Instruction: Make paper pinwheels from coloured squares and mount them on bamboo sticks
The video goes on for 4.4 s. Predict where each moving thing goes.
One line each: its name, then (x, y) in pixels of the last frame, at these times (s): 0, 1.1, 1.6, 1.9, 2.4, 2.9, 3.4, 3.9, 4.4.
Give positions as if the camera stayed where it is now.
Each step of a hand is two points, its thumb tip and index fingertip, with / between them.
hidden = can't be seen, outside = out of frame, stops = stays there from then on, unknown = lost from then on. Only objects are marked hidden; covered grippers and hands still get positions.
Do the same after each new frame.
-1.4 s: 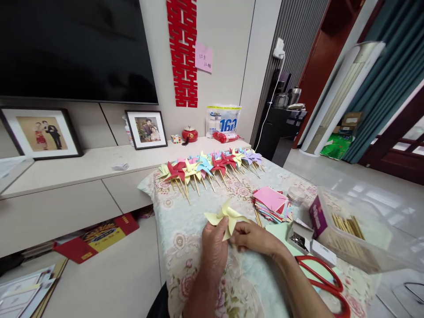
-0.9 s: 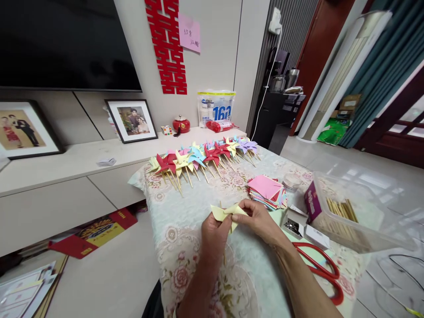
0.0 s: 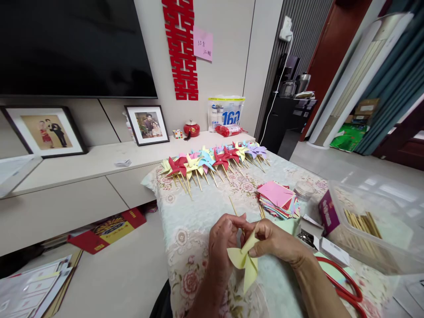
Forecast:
yellow paper pinwheel: (245, 259) (251, 238) (263, 237) (263, 236) (261, 235) (259, 235) (259, 234) stops
bamboo stick: (238, 221) (237, 225) (248, 225) (248, 226) (247, 226) stops
left hand: (229, 219)/(243, 225) (241, 219)/(239, 212) (249, 226)/(250, 221) (250, 229)/(250, 224) (248, 233)/(247, 225) (249, 232)/(247, 225) (247, 228)/(245, 227) (248, 231)/(245, 229) (243, 229)/(245, 230)
right hand: (250, 257)/(248, 254) (249, 234)/(251, 235) (253, 227)/(254, 233) (254, 225)/(254, 231) (253, 225)/(253, 231) (252, 226)/(252, 231) stops

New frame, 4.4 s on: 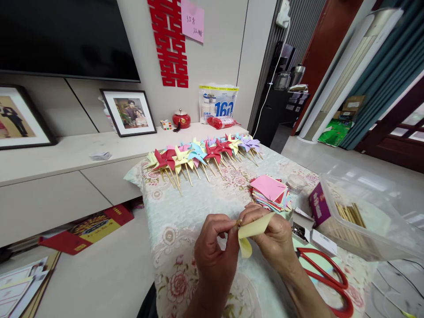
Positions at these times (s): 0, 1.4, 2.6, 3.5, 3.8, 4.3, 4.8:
yellow paper pinwheel: (251, 231) (252, 228) (241, 206) (252, 210) (243, 204) (210, 191) (206, 186)
bamboo stick: (238, 226) hidden (236, 243) (243, 242) (239, 242) (220, 223) (216, 213)
left hand: (236, 227)/(238, 228) (236, 231)/(242, 228) (247, 220)/(243, 214) (256, 224)/(252, 219) (248, 218)/(245, 210) (219, 202)/(212, 197) (214, 198)/(209, 193)
right hand: (247, 227)/(243, 230) (247, 223)/(242, 223) (255, 204)/(245, 196) (253, 202)/(255, 201) (259, 199)/(257, 192) (231, 225)/(232, 233) (223, 237)/(228, 240)

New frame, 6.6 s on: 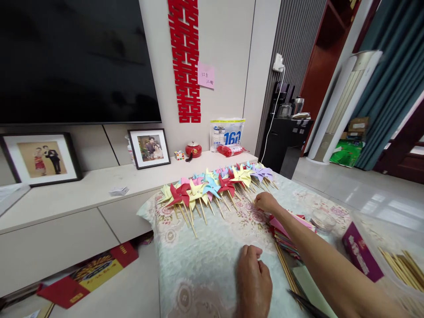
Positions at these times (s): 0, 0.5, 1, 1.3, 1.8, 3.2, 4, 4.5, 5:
yellow paper pinwheel: (241, 176) (236, 182) (236, 183) (236, 183) hidden (237, 182) stops
left hand: (255, 267)/(263, 255) (256, 267)/(263, 255) (256, 268)/(263, 255) (256, 266)/(263, 255) (256, 268)/(263, 255) (259, 259)/(265, 263) (257, 264)/(263, 256) stops

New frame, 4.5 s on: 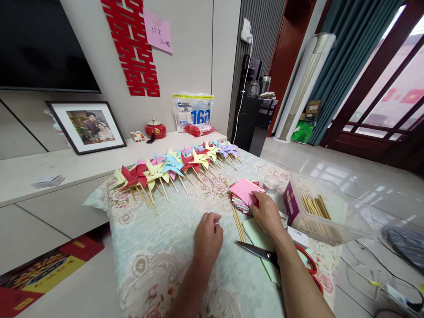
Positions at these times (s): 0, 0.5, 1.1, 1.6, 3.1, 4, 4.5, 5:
pink paper square: (246, 191) (246, 191) (244, 190) (213, 212) (204, 226) stops
left hand: (214, 227)/(221, 219) (214, 227)/(220, 220) (214, 228)/(221, 221) (204, 227)/(199, 207) (195, 232)/(193, 233) (200, 233)/(201, 232) (200, 236)/(200, 231) (196, 237)/(201, 231)
right hand: (253, 205)/(251, 193) (252, 201)/(250, 195) (258, 193)/(253, 192) (231, 207)/(224, 208) (215, 225)/(212, 210) (210, 227)/(209, 233) (210, 231)/(209, 229) (213, 229)/(208, 229)

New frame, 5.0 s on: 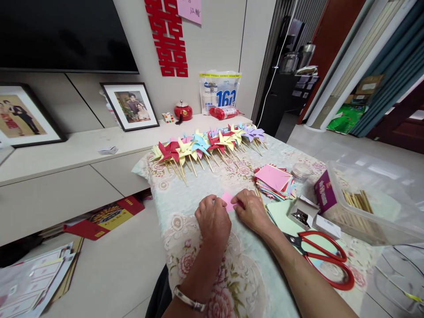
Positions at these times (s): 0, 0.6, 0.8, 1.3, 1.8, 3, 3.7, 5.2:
left hand: (221, 209)/(225, 205) (215, 212)/(222, 207) (213, 211)/(220, 207) (210, 212)/(218, 208) (228, 215)/(231, 209) (223, 205)/(231, 202) (226, 212)/(227, 214) (218, 208)/(221, 208)
right hand: (237, 205)/(232, 204) (245, 206)/(233, 204) (246, 207)/(232, 204) (247, 209)/(232, 205) (248, 197)/(240, 194) (240, 208)/(231, 198) (240, 208)/(237, 210) (232, 203)/(231, 201)

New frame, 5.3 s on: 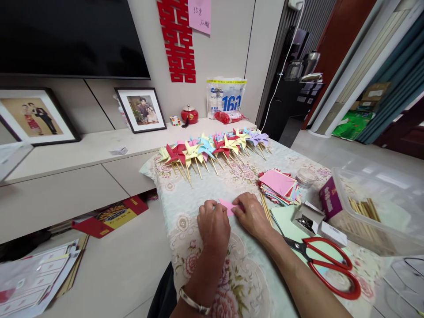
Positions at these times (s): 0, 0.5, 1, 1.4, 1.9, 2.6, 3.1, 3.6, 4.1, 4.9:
pink paper square: (227, 208) (229, 206) (230, 208) (230, 209) (230, 209) (229, 208) (229, 207) (228, 215) (225, 234) (227, 297)
left hand: (223, 211)/(225, 210) (227, 212)/(225, 209) (226, 210)/(224, 203) (225, 211)/(223, 204) (220, 208)/(222, 202) (225, 212)/(222, 204) (223, 213)/(220, 202) (221, 229)/(220, 209) (224, 263)/(212, 236) (227, 299)/(224, 301)
right hand: (236, 208)/(234, 205) (235, 211)/(232, 196) (241, 210)/(234, 195) (243, 209)/(235, 195) (242, 204)/(236, 193) (240, 210)/(235, 194) (238, 212)/(232, 196) (234, 222)/(230, 203) (231, 246)/(233, 217) (244, 300)/(238, 296)

